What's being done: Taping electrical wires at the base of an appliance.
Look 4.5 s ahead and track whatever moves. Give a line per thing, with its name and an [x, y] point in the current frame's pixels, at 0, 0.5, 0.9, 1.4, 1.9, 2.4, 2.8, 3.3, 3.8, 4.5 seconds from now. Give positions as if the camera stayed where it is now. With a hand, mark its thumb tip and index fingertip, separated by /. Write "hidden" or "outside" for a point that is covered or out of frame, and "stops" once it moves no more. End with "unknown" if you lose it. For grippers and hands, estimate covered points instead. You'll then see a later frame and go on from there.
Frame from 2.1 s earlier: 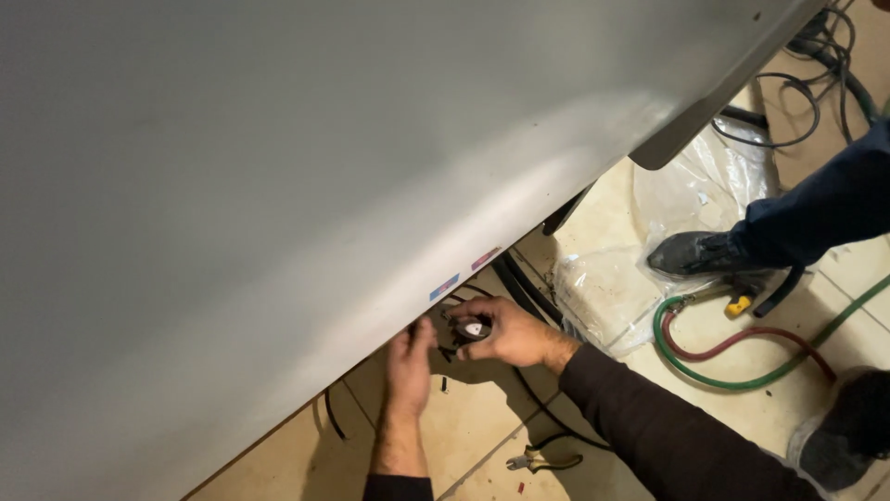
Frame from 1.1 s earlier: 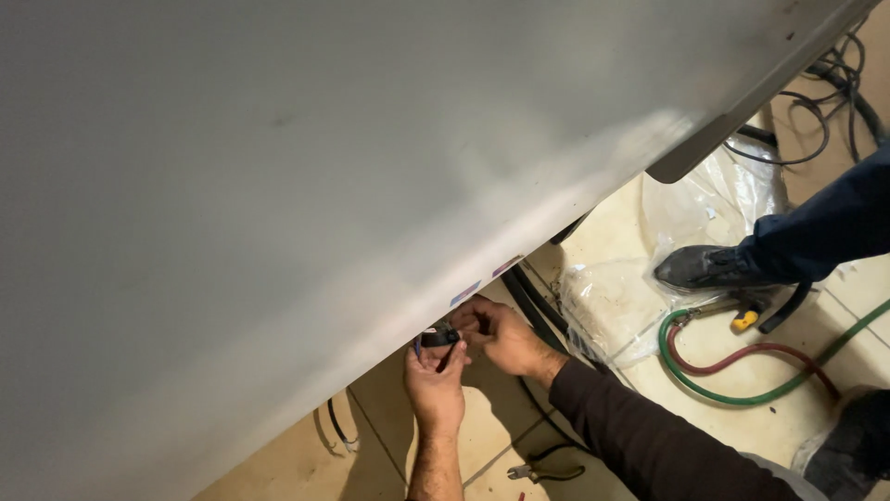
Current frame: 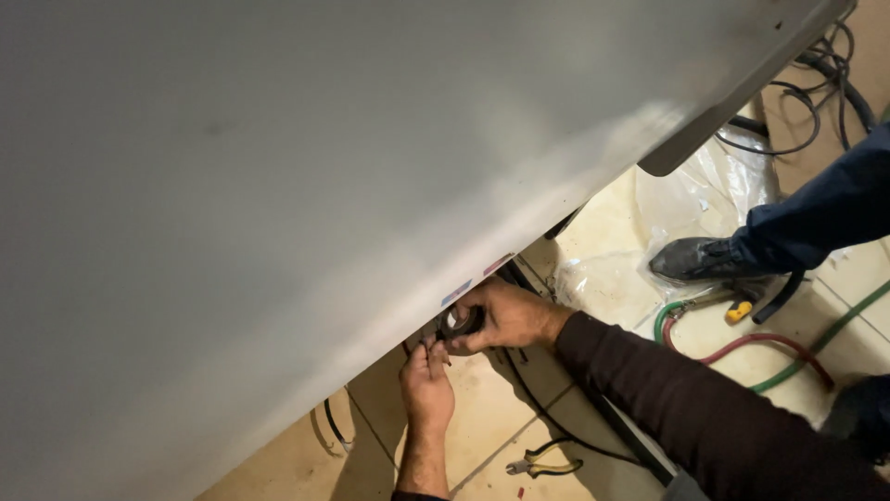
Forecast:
roll of black electrical tape: [460, 320] [411, 349] [416, 345] [426, 352] [454, 319] [424, 341] [424, 354] [454, 320] [465, 314] [432, 345]
black cable with blue and brown wires: [430, 347] [435, 347] [423, 356] [451, 347] [426, 351] [453, 337] [430, 353] hidden hidden hidden
left hand: [438, 353]/[443, 347] [439, 353]/[447, 355] [428, 359]/[432, 343] [430, 360]/[420, 338] [435, 350]/[444, 347] [438, 349]/[439, 344] [440, 360]/[429, 357] [428, 355]/[420, 341] [437, 346]/[430, 330] [440, 356]/[438, 356]
right hand: [460, 350]/[472, 334] [449, 339]/[444, 334] [420, 377]/[442, 327] [461, 365]/[442, 343] [449, 333]/[443, 303] [454, 330]/[436, 317] [442, 337]/[433, 331] [439, 334]/[450, 322] [458, 332]/[452, 305] [427, 335]/[433, 322]

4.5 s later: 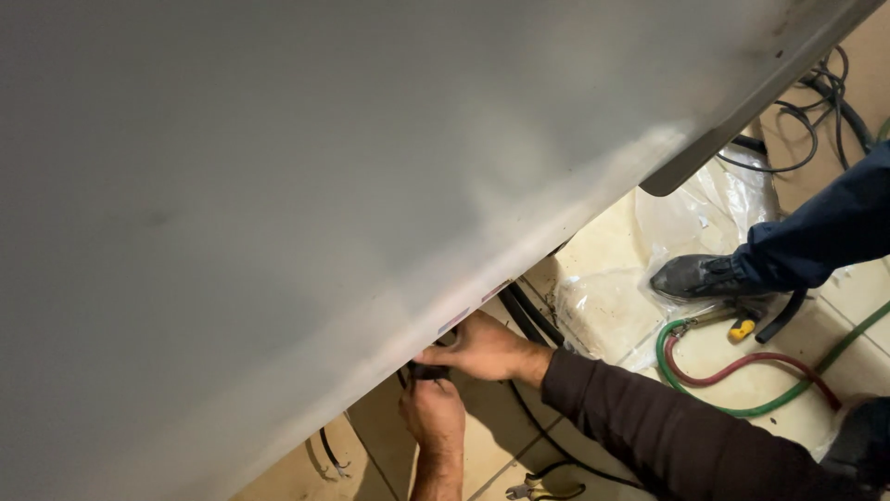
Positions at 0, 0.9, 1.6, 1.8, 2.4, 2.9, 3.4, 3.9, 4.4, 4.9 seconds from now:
roll of black electrical tape: [432, 366] [420, 362] [425, 363] [431, 355] [449, 333] [426, 364] [438, 346] [416, 359] [423, 361] [469, 348]
left hand: [441, 375]/[439, 375] [441, 362]/[451, 369] [437, 372]/[433, 382] [437, 382]/[439, 389] [434, 366]/[429, 347] [436, 363]/[439, 348] [429, 367]/[438, 356] [428, 372]/[443, 367] [436, 397]/[441, 381] [437, 358]/[449, 373]
right hand: [427, 357]/[433, 342] [458, 342]/[457, 317] [427, 368]/[437, 365] [433, 367]/[447, 365] [450, 359]/[439, 322] [423, 377]/[423, 343] [451, 346]/[443, 339] [436, 348]/[430, 347] [413, 373]/[439, 333] [470, 352]/[466, 351]

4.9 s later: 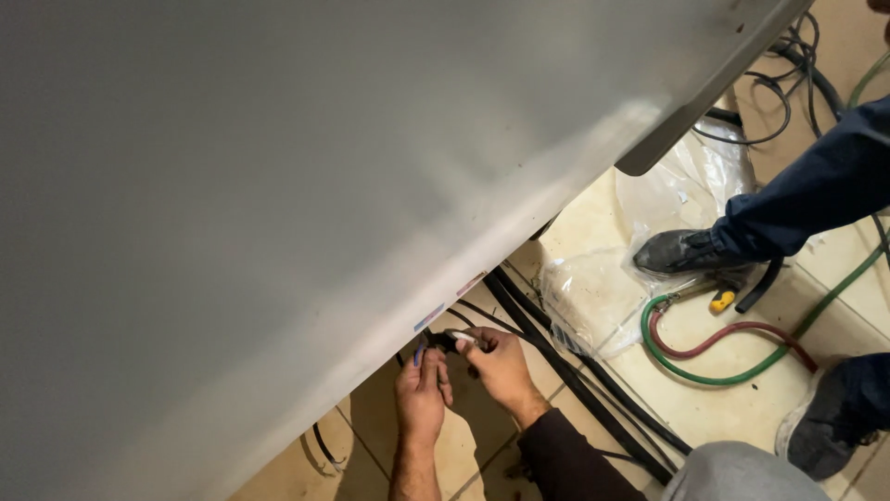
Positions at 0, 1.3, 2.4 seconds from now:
roll of black electrical tape: [460, 341] [421, 372] [435, 343]
left hand: [430, 354]/[444, 367] [408, 370]/[403, 354] [443, 342]/[434, 331]
right hand: [461, 346]/[457, 345] [408, 399]/[447, 317] [453, 354]/[448, 347]

